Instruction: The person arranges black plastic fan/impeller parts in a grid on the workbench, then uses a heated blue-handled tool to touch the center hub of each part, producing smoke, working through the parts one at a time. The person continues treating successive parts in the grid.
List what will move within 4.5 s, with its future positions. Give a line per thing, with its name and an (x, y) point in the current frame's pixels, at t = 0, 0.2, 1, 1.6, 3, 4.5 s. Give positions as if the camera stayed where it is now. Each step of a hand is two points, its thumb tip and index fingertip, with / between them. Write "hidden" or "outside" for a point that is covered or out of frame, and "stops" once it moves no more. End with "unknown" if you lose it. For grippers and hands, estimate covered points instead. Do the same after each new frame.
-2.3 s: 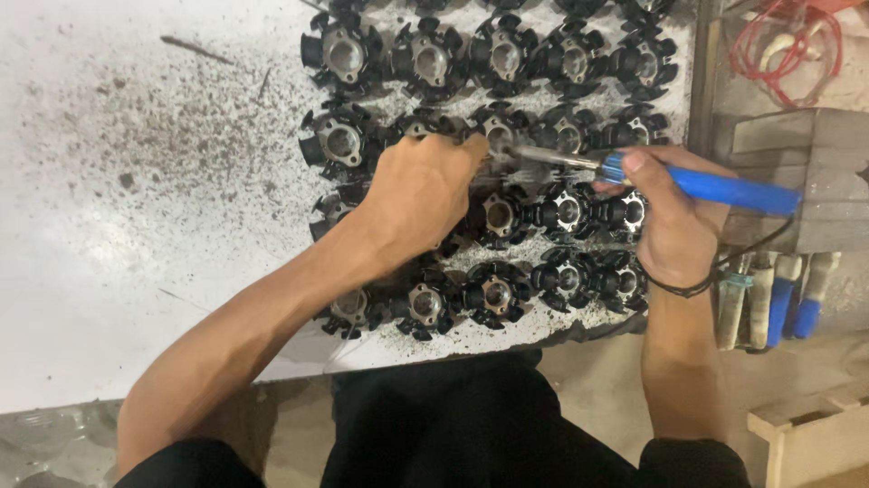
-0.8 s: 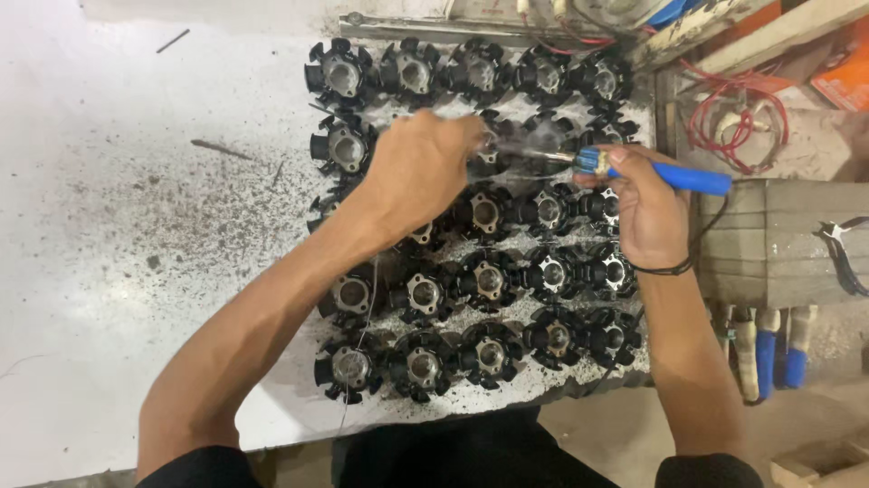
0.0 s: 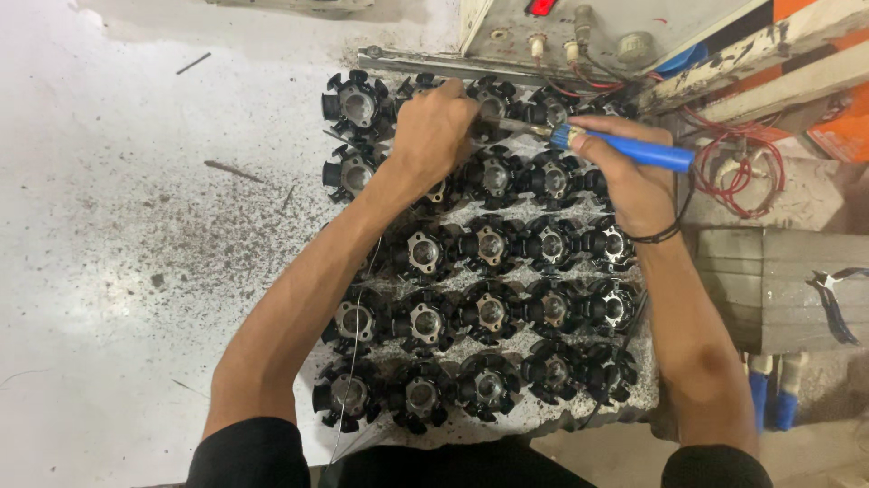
blue-handled soldering iron: (597, 141) (601, 115) (532, 140) (526, 107) (551, 197) (528, 292)
thin solder wire: (369, 278) (367, 292) (329, 299) (333, 298) (307, 370) (281, 446)
left hand: (457, 128)/(464, 120) (470, 123)/(478, 114) (388, 124)/(401, 114) (401, 115)/(405, 106) (382, 205)/(395, 193) (384, 272)/(399, 254)
right hand: (580, 143)/(574, 125) (579, 112)/(574, 101) (520, 146)/(514, 125) (515, 105)/(508, 100) (542, 196)/(536, 186) (512, 285)/(511, 268)

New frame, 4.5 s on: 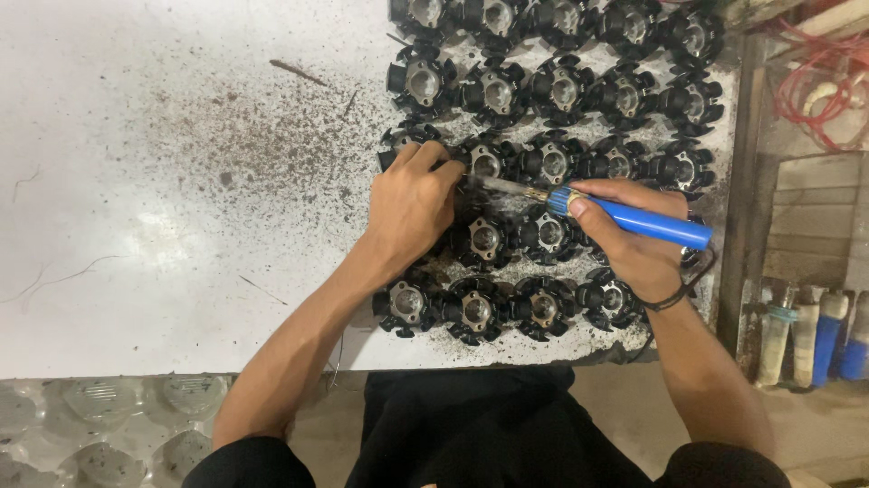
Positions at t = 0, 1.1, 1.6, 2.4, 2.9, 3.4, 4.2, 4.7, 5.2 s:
blue-handled soldering iron: (595, 210) (595, 313) (593, 314) (591, 358) (576, 400) (575, 403) (531, 371) (509, 386) (511, 375)
thin solder wire: (339, 350) hidden hidden hidden (344, 372) (352, 369) hidden hidden hidden
left hand: (442, 190)/(458, 171) (437, 263)/(456, 242) (441, 268)/(461, 248) (380, 311)/(399, 290) (424, 346)/(447, 321) (436, 349)/(456, 322) (358, 335)/(378, 315) (370, 341)/(386, 320) (381, 336)/(393, 318)
right hand: (578, 203)/(578, 186) (582, 310)/(586, 283) (570, 302)/(575, 278) (583, 358)/(586, 328) (564, 401)/(567, 369) (556, 396)/(560, 366) (523, 379)/(523, 345) (497, 387)/(495, 356) (493, 372)/(490, 340)

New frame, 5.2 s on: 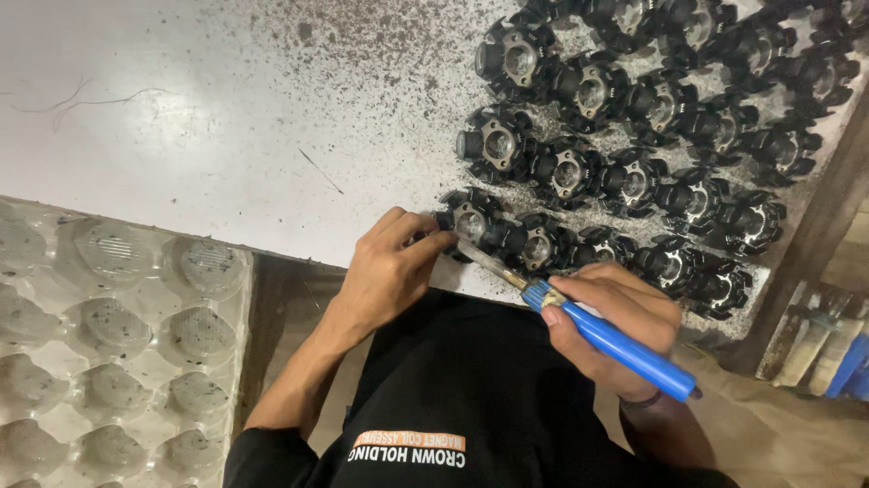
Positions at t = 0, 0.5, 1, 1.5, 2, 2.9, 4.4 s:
blue-handled soldering iron: (576, 314) (607, 237) (604, 239) (620, 211) (653, 156) (660, 92) (690, 3)
thin solder wire: hidden (316, 229) (330, 229) (336, 226) (281, 188) (359, 164) outside
left hand: (426, 254)/(447, 236) (410, 169)/(440, 142) (447, 180)/(467, 158) (458, 181)/(472, 162) (406, 48)/(426, 25) (485, 91)/(496, 73) outside
right hand: (555, 307)/(560, 275) (602, 245)/(608, 217) (586, 240)/(599, 207) (600, 204)/(607, 180) (649, 160)/(651, 134) (643, 85)/(643, 69) outside

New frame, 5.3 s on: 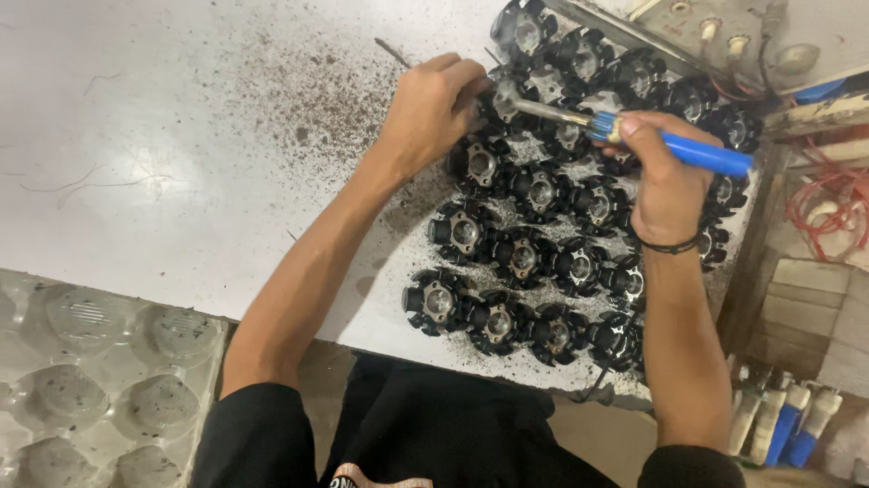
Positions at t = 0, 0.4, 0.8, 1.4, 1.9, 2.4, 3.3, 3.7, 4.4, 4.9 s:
blue-handled soldering iron: (631, 133) (632, 99) (608, 142) (613, 133) (660, 115) (626, 77) (637, 61) (787, 311) outside (843, 427)
thin solder wire: hidden hidden (478, 98) hidden hidden (501, 37) hidden hidden hidden hidden
left hand: (470, 94)/(484, 85) outside (464, 101)/(476, 90) (472, 109)/(481, 101) (508, 44)/(513, 41) (484, 42)/(496, 37) (492, 24)/(499, 27) (455, 6)/(458, 4) (453, 328)/(459, 330) (493, 398)/(492, 399)
right hand: (629, 125)/(621, 120) (620, 104)/(629, 83) (597, 152)/(599, 127) (606, 124)/(599, 123) (655, 110)/(651, 101) (619, 89)/(624, 64) (636, 54)/(629, 52) (763, 300)/(787, 286) outside/(854, 483) (814, 428)/(832, 426)

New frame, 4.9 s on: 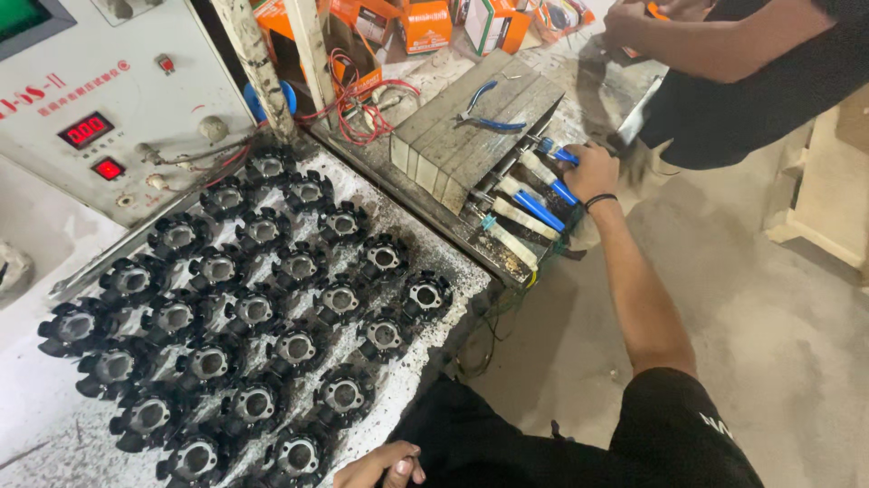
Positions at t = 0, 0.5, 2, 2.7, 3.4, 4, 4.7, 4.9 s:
cream-handled soldering iron: (508, 209) (508, 209) (291, 447) (333, 446) (325, 450) (342, 460) (344, 452) (348, 452)
left hand: (405, 456)/(412, 453) (415, 461)/(420, 458) (332, 474)/(340, 464) outside outside outside outside outside
right hand: (562, 161)/(562, 147) (538, 191)/(546, 175) outside/(337, 406) (364, 444)/(343, 431) (352, 442)/(332, 430) (371, 444)/(353, 439) stops

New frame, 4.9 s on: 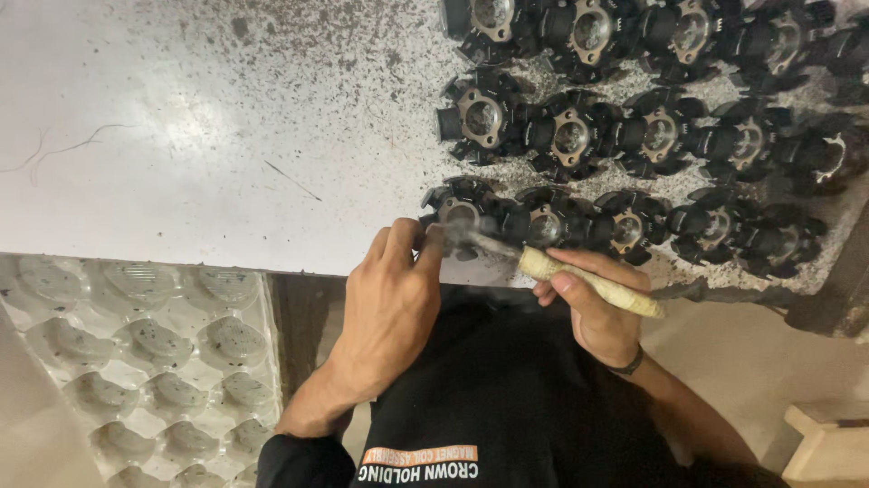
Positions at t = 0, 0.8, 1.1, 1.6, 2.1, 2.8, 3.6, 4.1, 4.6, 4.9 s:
cream-handled soldering iron: (557, 270) (561, 273) (563, 263) (559, 270) (589, 181) (595, 169) (595, 168) (597, 167) (594, 165) (611, 167)
left hand: (425, 267)/(438, 231) (430, 259)/(437, 226) (425, 255)/(434, 227) (424, 248)/(430, 227) (443, 132)/(456, 104) (440, 145)/(454, 124) (438, 147)/(451, 124) (439, 159)/(448, 139) (439, 153)/(448, 122) (436, 140)/(450, 121)
right hand: (564, 276)/(554, 253) (569, 282)/(561, 256) (572, 276)/(565, 250) (573, 276)/(565, 251) (599, 189)/(597, 161) (602, 173)/(594, 148) (599, 167)/(591, 147) (603, 171)/(596, 150) (606, 166)/(596, 144) (631, 161)/(619, 140)

